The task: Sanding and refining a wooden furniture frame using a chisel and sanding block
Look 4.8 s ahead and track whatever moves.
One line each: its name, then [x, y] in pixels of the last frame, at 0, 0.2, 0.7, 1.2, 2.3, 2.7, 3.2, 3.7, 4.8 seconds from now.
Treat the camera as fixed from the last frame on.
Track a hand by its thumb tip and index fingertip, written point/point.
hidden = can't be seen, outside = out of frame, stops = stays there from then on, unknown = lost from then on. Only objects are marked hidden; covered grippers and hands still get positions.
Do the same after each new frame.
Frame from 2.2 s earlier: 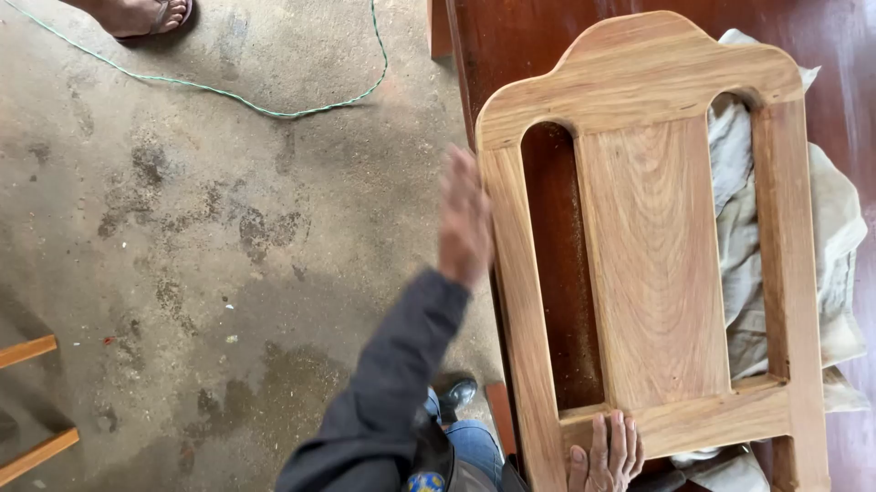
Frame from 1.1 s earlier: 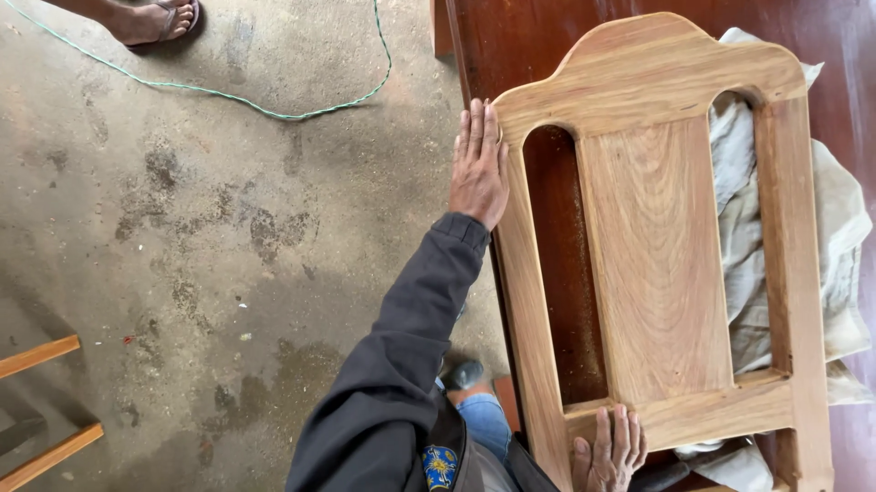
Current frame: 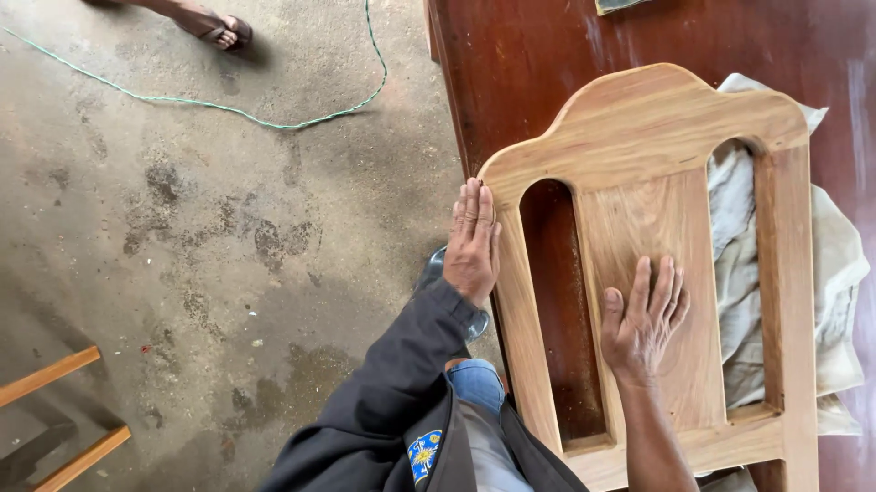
left hand: [498, 225]/[488, 190] [508, 192]/[501, 156] [503, 197]/[506, 159] [523, 187]/[527, 152] [546, 173]/[555, 138] [467, 216]/[477, 183] [500, 224]/[492, 188] [502, 268]/[486, 233] [508, 230]/[495, 194]

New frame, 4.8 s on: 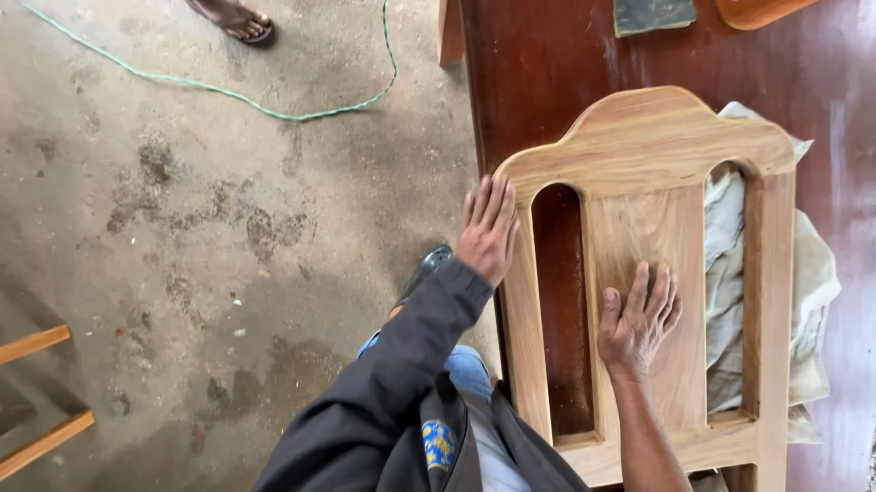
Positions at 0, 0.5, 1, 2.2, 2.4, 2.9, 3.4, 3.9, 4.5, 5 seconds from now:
left hand: [521, 220]/[512, 184] [513, 191]/[509, 158] [513, 220]/[508, 188] [609, 134]/[616, 97] [592, 152]/[606, 117] [633, 124]/[651, 91] [677, 122]/[699, 93] [658, 121]/[680, 98] [701, 109]/[721, 85] [702, 104]/[725, 80]
right hand: [609, 291]/[645, 266] [611, 291]/[646, 265] [613, 289]/[646, 263] [628, 237]/[675, 215] [634, 228]/[679, 208] [637, 228]/[682, 207] stops

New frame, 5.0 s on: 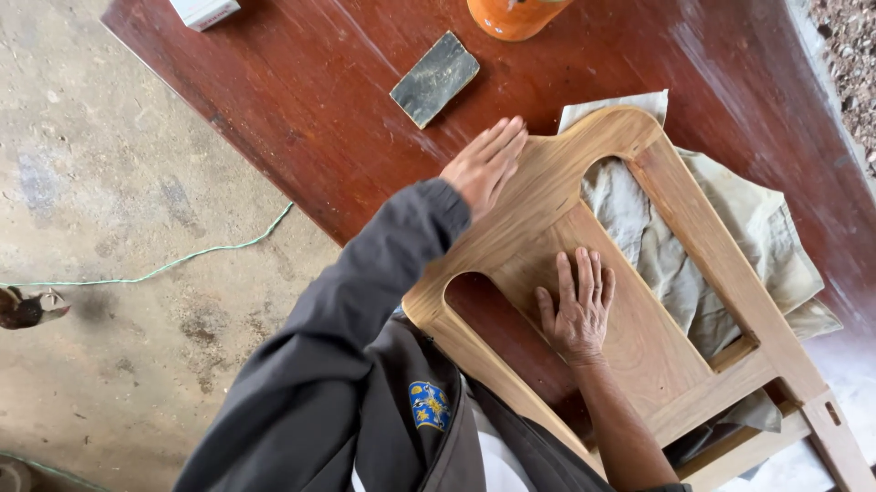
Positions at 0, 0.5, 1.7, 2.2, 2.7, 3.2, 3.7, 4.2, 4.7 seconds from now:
left hand: [521, 165]/[527, 132] [530, 167]/[534, 137] [511, 175]/[515, 147] [522, 154]/[523, 125] [516, 171]/[521, 141] [539, 146]/[543, 119] [550, 160]/[553, 131] [573, 143]/[574, 115] [542, 153]/[548, 122]

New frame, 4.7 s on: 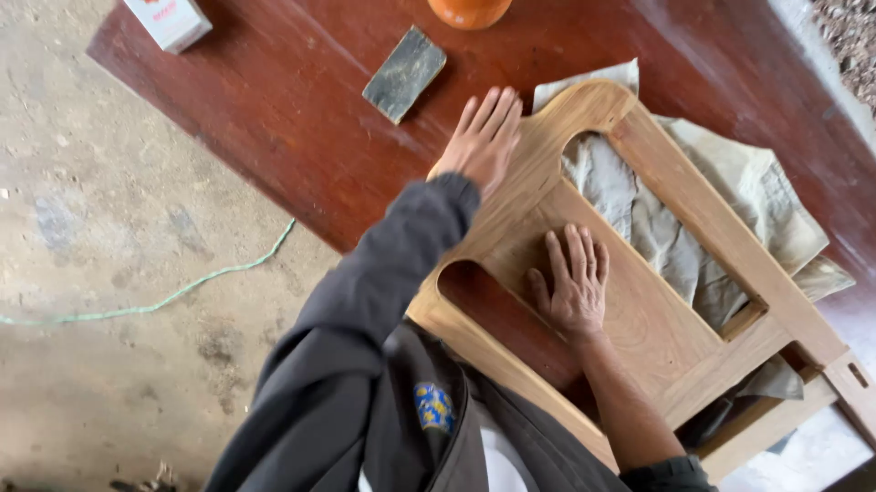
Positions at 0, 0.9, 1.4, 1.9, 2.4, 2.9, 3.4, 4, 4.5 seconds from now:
small reddish-brown sandpaper piece: hidden hidden [431, 174] hidden hidden hidden hidden [417, 197] [424, 207]
left hand: [516, 133]/[518, 101] [482, 161]/[484, 127] [434, 213]/[432, 179] [428, 223]/[430, 191] [448, 227]/[451, 198] [379, 297]/[376, 267] [430, 279]/[420, 253] [433, 227]/[419, 201] [440, 237]/[425, 212]

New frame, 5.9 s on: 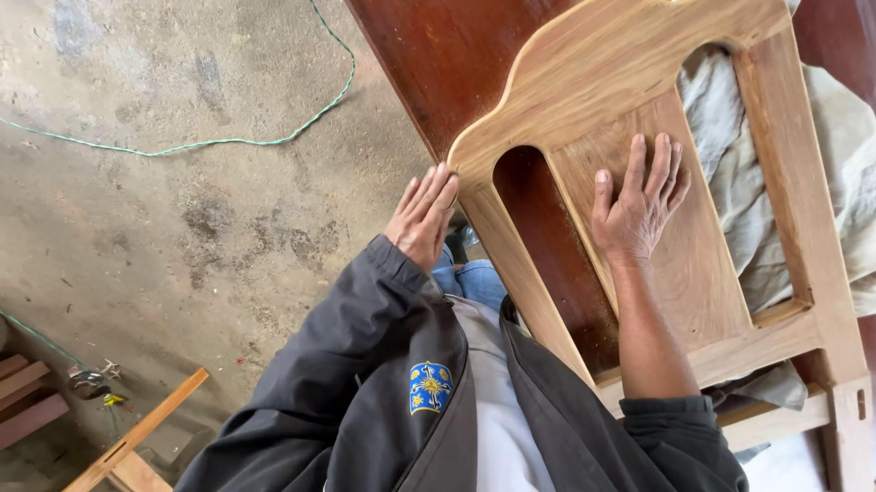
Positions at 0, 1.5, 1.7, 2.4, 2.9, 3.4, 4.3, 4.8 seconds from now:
left hand: [455, 213]/[457, 179] [489, 197]/[512, 184] [484, 189]/[509, 179] [483, 164]/[512, 161] [505, 167]/[523, 166] [462, 163]/[484, 160] [446, 196]/[478, 203] [450, 213]/[473, 234]
right hand: [602, 173]/[639, 138] [548, 271]/[581, 267] [559, 267]/[585, 268] [563, 270]/[580, 273] [565, 276]/[579, 274] [566, 276]/[582, 274] [556, 279]/[572, 278] [543, 286]/[560, 282]

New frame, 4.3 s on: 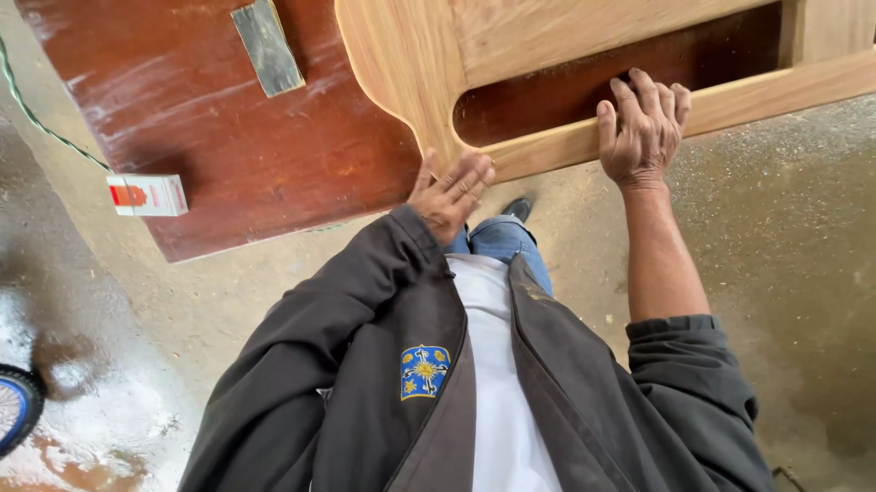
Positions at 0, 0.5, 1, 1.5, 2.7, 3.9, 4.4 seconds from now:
small reddish-brown sandpaper piece: hidden hidden hidden [571, 216] [649, 229] [577, 72] [577, 72]
left hand: [479, 197]/[493, 171] [496, 197]/[522, 183] [511, 196]/[539, 183] [574, 235]/[575, 216] [463, 176]/[460, 187] [479, 182]/[485, 140] [495, 172]/[492, 129]
right hand: [605, 104]/[614, 79] [607, 120]/[614, 94] [616, 136]/[624, 93] [626, 176]/[624, 140] [661, 216]/[668, 209] outside unknown

